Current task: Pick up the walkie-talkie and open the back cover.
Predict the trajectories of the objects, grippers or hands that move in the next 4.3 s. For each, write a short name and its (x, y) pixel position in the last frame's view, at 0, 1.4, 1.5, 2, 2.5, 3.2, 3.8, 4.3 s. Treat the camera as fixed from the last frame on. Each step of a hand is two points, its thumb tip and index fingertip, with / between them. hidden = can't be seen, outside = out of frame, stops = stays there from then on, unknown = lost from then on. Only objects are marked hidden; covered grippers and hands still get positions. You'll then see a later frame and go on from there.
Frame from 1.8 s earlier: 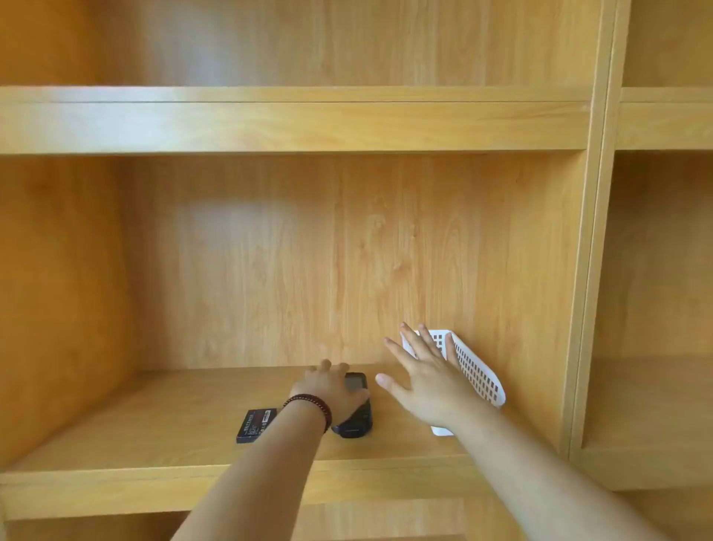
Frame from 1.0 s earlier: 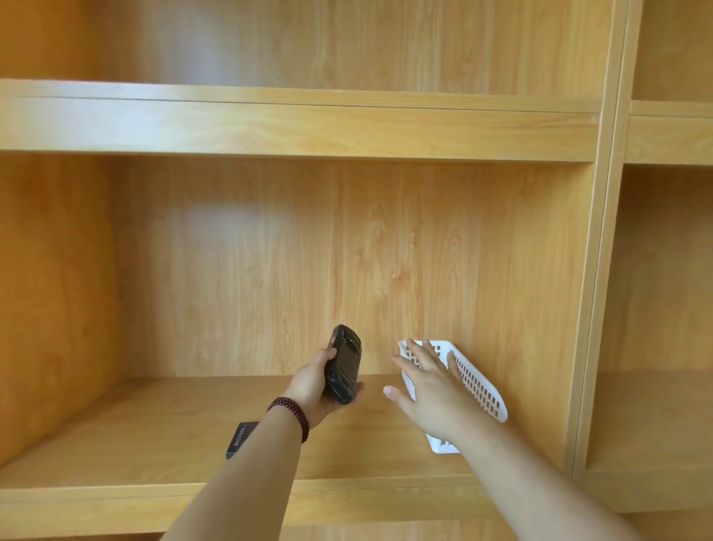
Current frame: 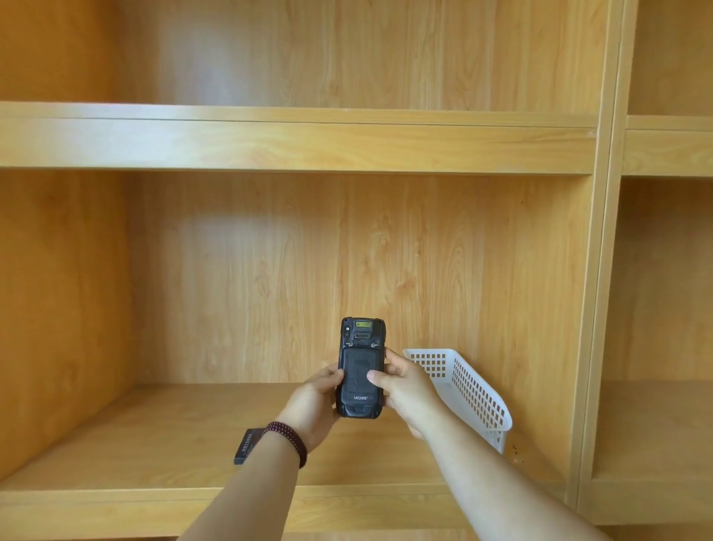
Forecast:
black walkie-talkie: (361, 367) (360, 381) (360, 382) (358, 383) (355, 385) (359, 386) (360, 378) (359, 379)
black back cover: (360, 376) (360, 390) (360, 391) (358, 392) (355, 394) (358, 394) (360, 386) (359, 386)
left hand: (345, 373)/(359, 367) (339, 357)/(342, 355) (339, 353)/(341, 353) (333, 353)/(329, 354) (322, 351)/(324, 352) (336, 349)/(339, 349) (333, 349)/(335, 351) (330, 347)/(332, 350)
right hand: (369, 378)/(366, 351) (365, 383)/(358, 355) (364, 383)/(356, 358) (362, 384)/(354, 359) (361, 384)/(351, 360) (364, 385)/(353, 363) (365, 376)/(353, 355) (363, 378)/(351, 356)

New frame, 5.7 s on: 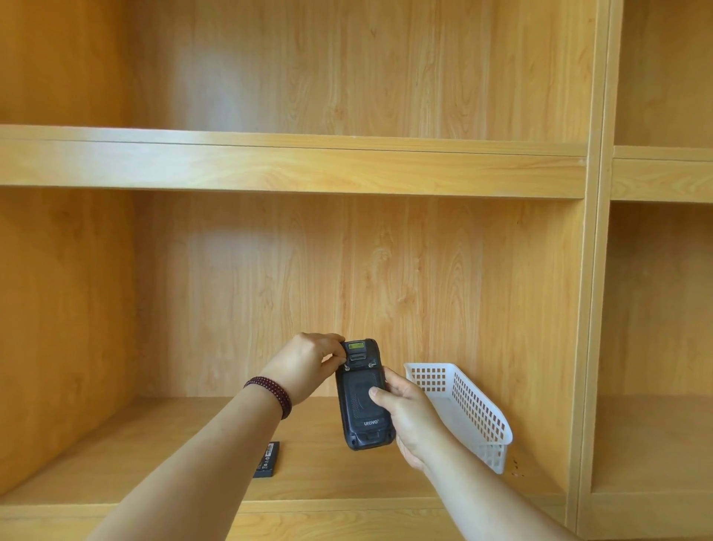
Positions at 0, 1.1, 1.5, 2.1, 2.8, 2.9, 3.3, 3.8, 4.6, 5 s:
black walkie-talkie: (364, 394) (362, 397) (365, 395) (360, 395) (355, 392) (352, 392) (353, 393) (353, 404) (356, 396) (356, 396)
black back cover: (364, 402) (362, 404) (365, 403) (360, 404) (355, 402) (353, 402) (354, 402) (354, 413) (358, 407) (359, 406)
left hand: (341, 355)/(342, 359) (345, 355)/(343, 359) (344, 358)/(343, 360) (341, 350)/(344, 344) (338, 351)/(339, 340) (336, 350)/(337, 339) (337, 350)/(338, 339) (339, 361)/(339, 348) (338, 355)/(334, 340) (340, 355)/(335, 338)
right hand: (370, 392)/(357, 371) (368, 395)/(355, 374) (371, 394)/(360, 375) (366, 397)/(372, 365) (373, 367)/(368, 367) (373, 368)/(368, 368) (373, 363)/(372, 364) (377, 377)/(382, 374) (367, 367)/(372, 377) (370, 368)/(372, 380)

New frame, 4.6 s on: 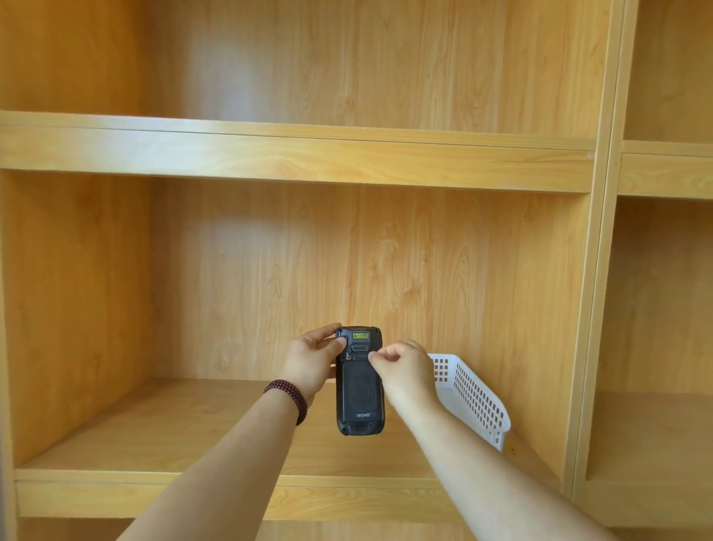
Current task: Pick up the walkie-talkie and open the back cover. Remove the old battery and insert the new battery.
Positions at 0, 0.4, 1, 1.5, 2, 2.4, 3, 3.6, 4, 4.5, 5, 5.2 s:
black walkie-talkie: (360, 380) (360, 380) (362, 377) (358, 375) (355, 374) (358, 377) (359, 374) (333, 385) (338, 383) (347, 382) (351, 384) (354, 382)
black back cover: (361, 390) (362, 390) (364, 387) (360, 387) (355, 384) (354, 382) (358, 377) (374, 400) (376, 429) (386, 442) stops
black labeled battery: hidden hidden hidden hidden hidden hidden hidden (333, 394) (338, 393) (348, 392) stops
left hand: (343, 341)/(340, 326) (345, 341)/(341, 324) (349, 338)/(345, 321) (344, 336)/(341, 320) (340, 335)/(338, 319) (345, 340)/(344, 324) (346, 339)/(345, 325) (320, 349)/(317, 333) (323, 347)/(322, 333) (333, 346)/(333, 332) (338, 346)/(339, 333) (342, 348)/(343, 335)
right hand: (371, 353)/(375, 363) (374, 354)/(376, 365) (378, 351)/(385, 362) (376, 352)/(374, 361) (358, 369)/(366, 351) (336, 384)/(361, 354) (345, 383)/(367, 349) (364, 406)/(370, 412) (382, 438)/(386, 431) (369, 363)/(372, 348) (354, 417)/(340, 392) (357, 423)/(338, 405)

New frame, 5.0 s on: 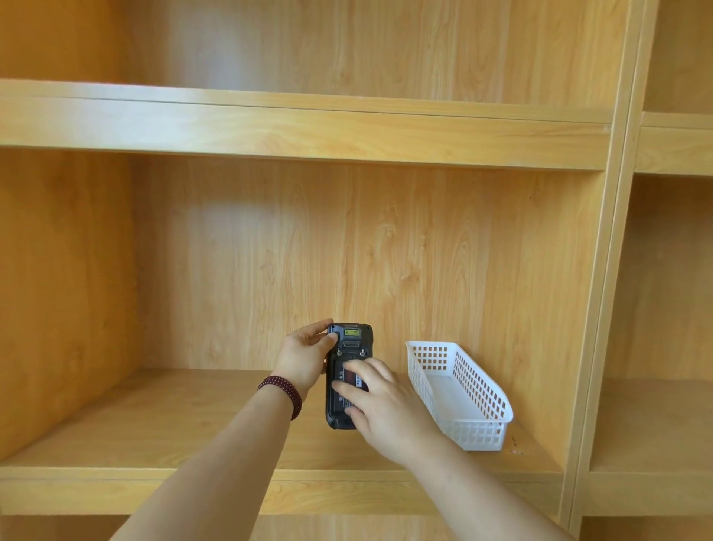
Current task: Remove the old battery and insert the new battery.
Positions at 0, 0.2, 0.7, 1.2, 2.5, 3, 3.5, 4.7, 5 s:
black walkie-talkie: (348, 375) (350, 373) (351, 371) (354, 367) (358, 373) (358, 379) (356, 386) (351, 382) (348, 380)
black labeled battery: (346, 383) (342, 386) (346, 378) (352, 371) (375, 354) (434, 362) (443, 406) hidden hidden
left hand: (334, 336)/(334, 322) (337, 337)/(338, 324) (336, 335)/(337, 321) (339, 334)/(338, 320) (343, 336)/(341, 322) (341, 342)/(337, 329) (340, 350)/(335, 337) (335, 343)/(335, 328) (334, 354)/(335, 327)
right hand: (350, 409)/(336, 384) (353, 415)/(333, 397) (356, 420)/(342, 390) (339, 411)/(343, 393) (366, 361)/(376, 329) (433, 364)/(437, 362) (437, 405)/(444, 398) (360, 343)/(353, 344) (356, 343)/(354, 340)

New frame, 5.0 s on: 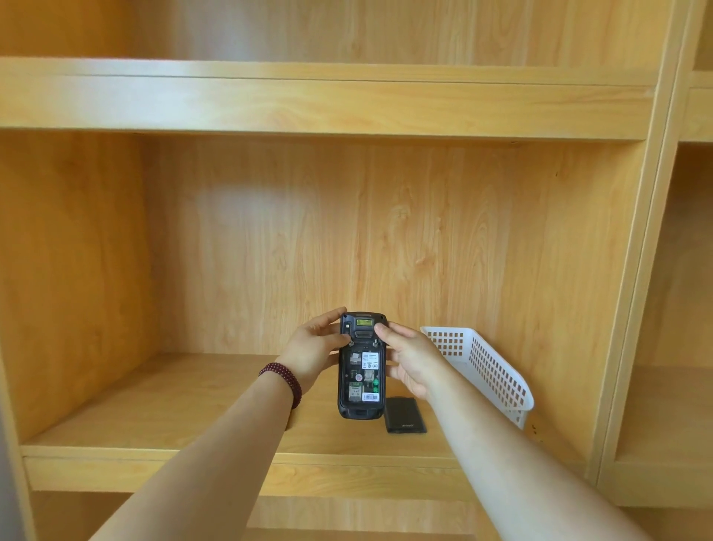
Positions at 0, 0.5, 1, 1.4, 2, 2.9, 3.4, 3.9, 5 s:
black walkie-talkie: (362, 366) (362, 367) (360, 367) (354, 366) (359, 374) (360, 355) (365, 349) (368, 348) (366, 340)
black labeled battery: hidden hidden hidden (274, 413) (284, 423) (310, 357) (365, 365) (372, 360) (366, 347)
left hand: (348, 340)/(349, 312) (350, 339)/(349, 313) (345, 332)/(345, 313) (295, 349)/(281, 342) (295, 422)/(280, 419) (319, 370)/(296, 363) (374, 376)/(349, 364) (385, 366)/(355, 354) (393, 354)/(361, 331)
right hand: (370, 329)/(368, 326) (372, 345)/(363, 331) (374, 335)/(371, 326) (364, 332)/(360, 328) (371, 339)/(367, 334) (374, 322)/(372, 320) (378, 322)/(376, 319) (380, 322)/(379, 319) (382, 304)/(372, 302)

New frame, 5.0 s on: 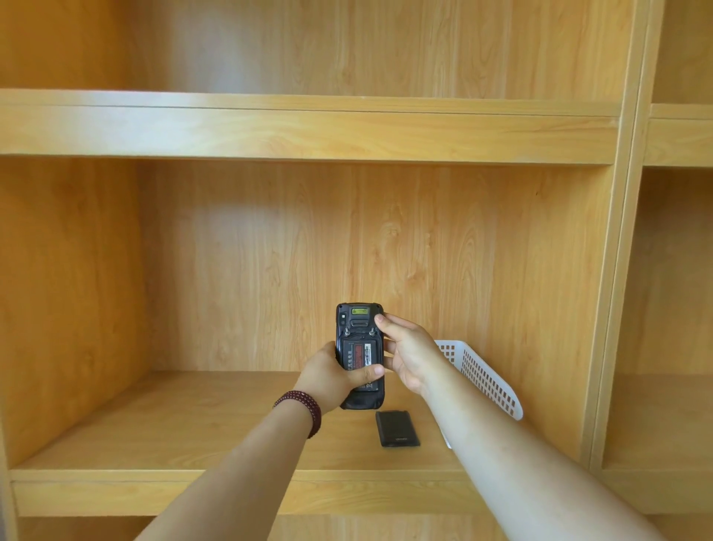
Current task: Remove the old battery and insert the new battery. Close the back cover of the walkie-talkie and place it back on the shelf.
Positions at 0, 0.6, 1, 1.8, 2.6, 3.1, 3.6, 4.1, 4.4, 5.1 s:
black walkie-talkie: (360, 355) (360, 352) (361, 359) (359, 371) (344, 383) (338, 385) (346, 385) (364, 379) stops
black back cover: (397, 428) (397, 428) (397, 428) (397, 428) (398, 432) (394, 435) (403, 358) (370, 370) (370, 378) (369, 387)
black labeled battery: (360, 361) (360, 363) (361, 370) (360, 382) (344, 392) (340, 395) (347, 395) (366, 408) hidden hidden
left hand: (385, 368)/(354, 345) (355, 355)/(350, 346) (352, 359)/(350, 353) (350, 355)/(349, 356) (329, 344)/(335, 344) (323, 347)/(330, 344) (332, 346)/(338, 342) (350, 337)/(356, 334) stops
right hand: (375, 319)/(365, 317) (365, 358)/(370, 319) (364, 358)/(368, 328) (362, 363)/(371, 339) (381, 419)/(398, 413) (365, 432)/(397, 412) (410, 345)/(406, 329) (373, 355)/(365, 341) (370, 363)/(362, 349) (370, 371)/(362, 357)

